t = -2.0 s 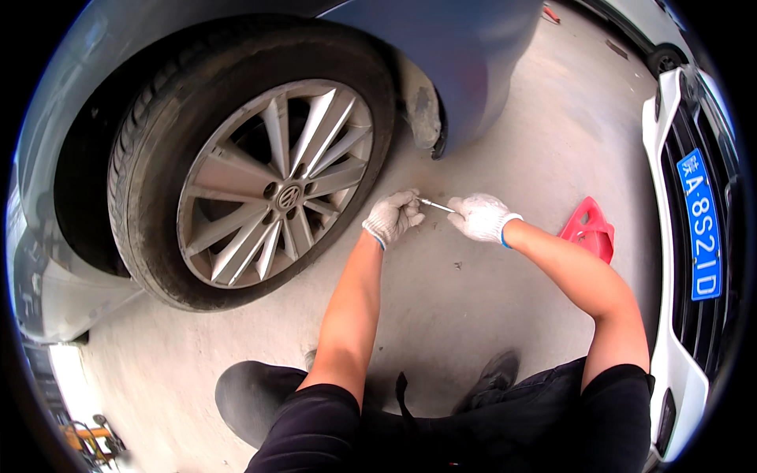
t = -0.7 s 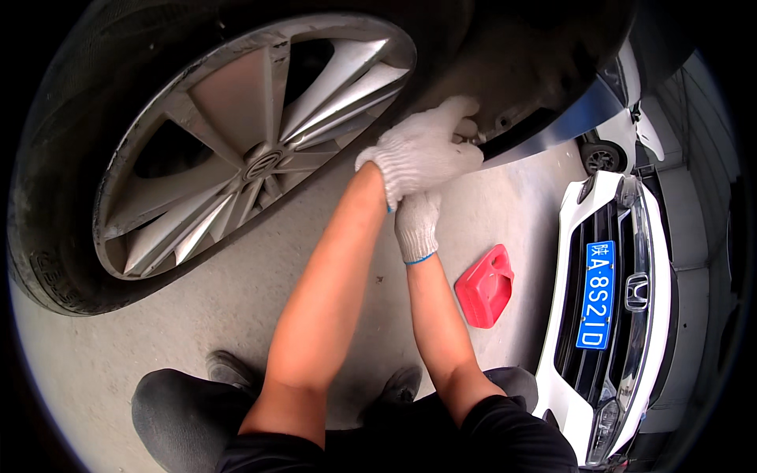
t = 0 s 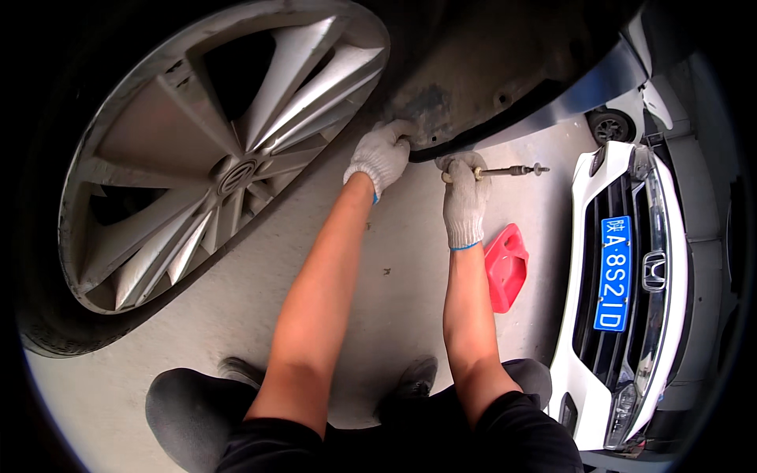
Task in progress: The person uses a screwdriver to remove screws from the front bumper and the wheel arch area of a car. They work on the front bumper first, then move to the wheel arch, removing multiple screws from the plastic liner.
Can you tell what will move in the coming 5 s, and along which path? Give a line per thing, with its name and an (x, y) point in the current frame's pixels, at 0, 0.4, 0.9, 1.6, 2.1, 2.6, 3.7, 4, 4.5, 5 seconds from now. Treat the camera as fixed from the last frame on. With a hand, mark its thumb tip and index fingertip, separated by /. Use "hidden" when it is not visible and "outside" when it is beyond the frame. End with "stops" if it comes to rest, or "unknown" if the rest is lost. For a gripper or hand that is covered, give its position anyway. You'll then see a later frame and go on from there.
screwdriver with pale yellow handle: (483, 173) (472, 167) (487, 160) (465, 91) (472, 87) (475, 79) (502, 68) (493, 57) (435, 77) (439, 84)
small metal screw: (542, 169) (522, 159) (521, 144) (535, 56) (557, 62) (558, 61) (561, 50) (560, 48) (558, 43) (557, 37)
left hand: (401, 140)/(405, 127) (451, 117)/(457, 104) (472, 157)/(473, 124) (456, 99)/(453, 91) (461, 90)/(465, 91) (461, 82)/(458, 87) (450, 68)/(438, 76) (454, 68)/(422, 66) (361, 75)/(420, 126) (367, 69)/(400, 126)
right hand: (451, 165)/(449, 167) (443, 158)/(439, 161) (448, 175)/(447, 162) (457, 134)/(473, 159) (467, 127)/(474, 148) (470, 129)/(476, 146) (483, 108)/(469, 122) (495, 58)/(461, 57) (532, 106)/(541, 140) (494, 102)/(527, 128)

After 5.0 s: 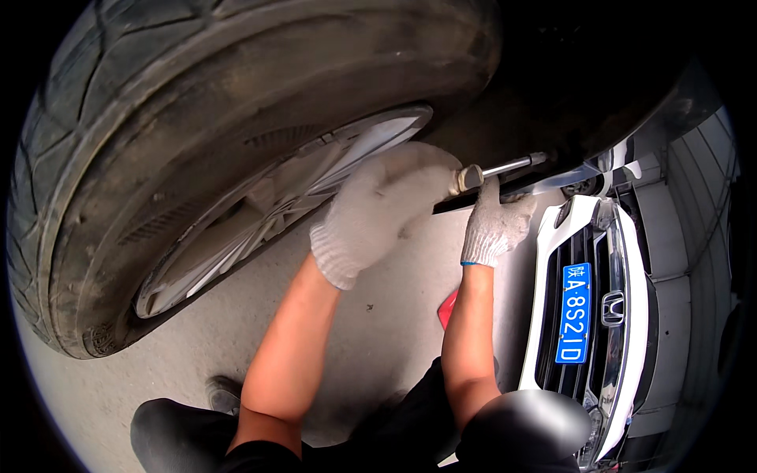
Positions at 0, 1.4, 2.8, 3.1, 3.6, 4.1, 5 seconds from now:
left hand: (431, 157)/(442, 198) (443, 163)/(442, 178) (456, 179)/(467, 164) (435, 192)/(466, 173) (451, 185)/(454, 177) (426, 157)/(447, 182) (449, 179)/(451, 174)

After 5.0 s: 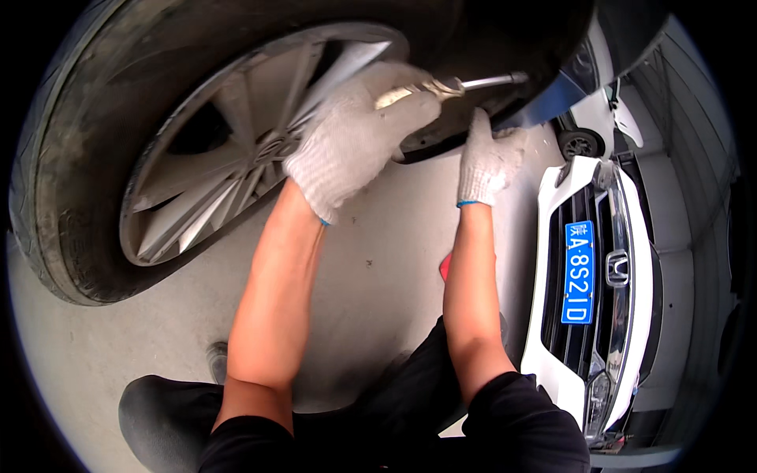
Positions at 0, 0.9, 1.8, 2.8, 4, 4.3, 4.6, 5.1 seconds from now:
screwdriver with pale yellow handle: (450, 88) (386, 72) (370, 167) (368, 142) (400, 129) (407, 130) stops
small metal screw: hidden hidden (428, 167) (444, 124) (470, 110) (475, 113) stops
left hand: (423, 99)/(427, 97) (358, 91)/(353, 68) (344, 163)/(352, 157) (341, 151)/(358, 140) (371, 138)/(387, 128) (378, 139)/(392, 129) stops
right hand: (473, 111)/(494, 133) (342, 214)/(348, 212) (438, 168)/(426, 158) (449, 146)/(436, 153) (450, 127)/(471, 142) stops

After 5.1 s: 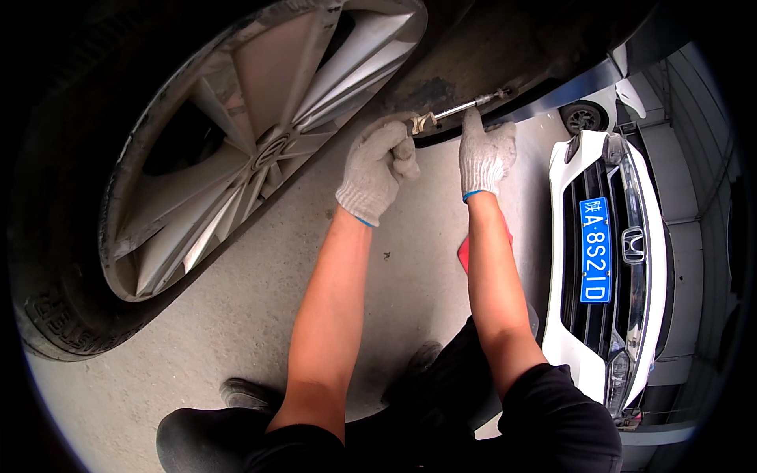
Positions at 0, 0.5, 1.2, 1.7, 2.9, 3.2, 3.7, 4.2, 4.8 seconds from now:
screwdriver with pale yellow handle: (429, 119) (430, 119) (444, 112) (444, 110) (446, 109) (451, 111) (446, 111) (444, 114) (450, 108)
left hand: (397, 128)/(411, 119) (398, 127)/(412, 120) (419, 125)/(427, 102) (414, 106)/(422, 124) (428, 106)/(429, 97) (439, 125)/(436, 111) (434, 117)/(428, 128) (426, 133)/(426, 101) (430, 127)/(423, 102)

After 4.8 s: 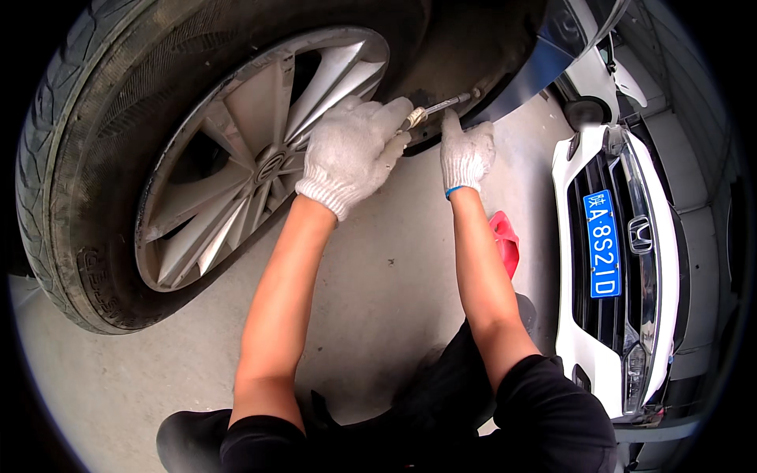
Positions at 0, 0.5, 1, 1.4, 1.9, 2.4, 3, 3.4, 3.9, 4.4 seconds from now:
screwdriver with pale yellow handle: (420, 115) (416, 111) (372, 131) (350, 182) (359, 199) (360, 202) (350, 188) (363, 162) (363, 166) (372, 162)
small metal screw: (390, 261) (390, 261) (390, 261) (402, 231) (418, 189) (412, 184) (403, 162) (406, 131) (403, 133) (414, 132)
left hand: (402, 134)/(396, 112) (404, 129)/(391, 122) (363, 150)/(369, 141) (346, 192)/(346, 192) (351, 204)/(355, 211) (354, 207)/(356, 214) (348, 198)/(348, 196) (358, 174)/(360, 171) (359, 176)/(364, 178) (367, 169)/(372, 171)
right hand: (445, 112)/(467, 133) (445, 111)/(467, 131) (426, 190)/(431, 193) (384, 256)/(392, 251) (415, 187)/(406, 183) (411, 176)/(401, 172) (406, 165)/(398, 168) (400, 147)/(416, 168) (413, 140)/(423, 163) (412, 140)/(423, 166)

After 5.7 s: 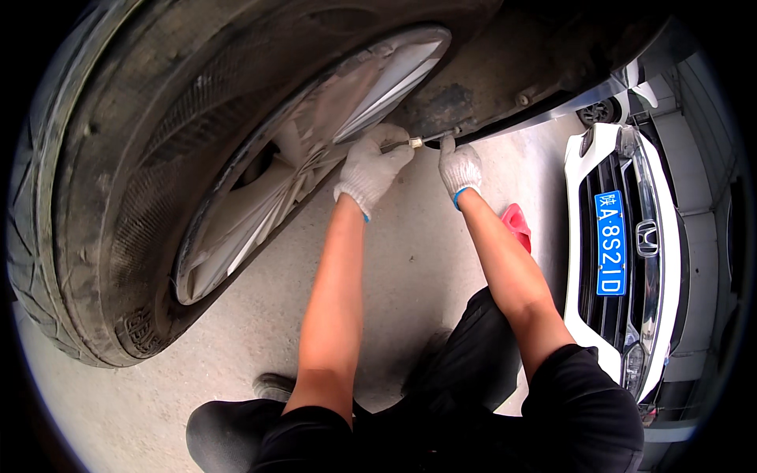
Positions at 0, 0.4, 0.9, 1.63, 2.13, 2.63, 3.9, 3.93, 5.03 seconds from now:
screwdriver with pale yellow handle: (415, 143) (419, 142) (415, 141) (419, 141) (413, 144) (410, 147) (415, 145) (415, 144) (381, 154)
left hand: (410, 143)/(402, 136) (409, 136)/(408, 145) (409, 136)/(403, 138) (406, 140)/(407, 149) (404, 144)/(406, 155) (403, 146)/(403, 156) (414, 154)/(404, 149) (413, 154)/(401, 146) (362, 114)/(367, 124)
right hand: (444, 134)/(450, 157) (443, 134)/(449, 157) (443, 133)/(447, 158) (445, 135)/(448, 158) (443, 134)/(447, 158) (443, 134)/(446, 157) (443, 135)/(446, 156) (443, 135)/(446, 156) (431, 126)/(421, 130)

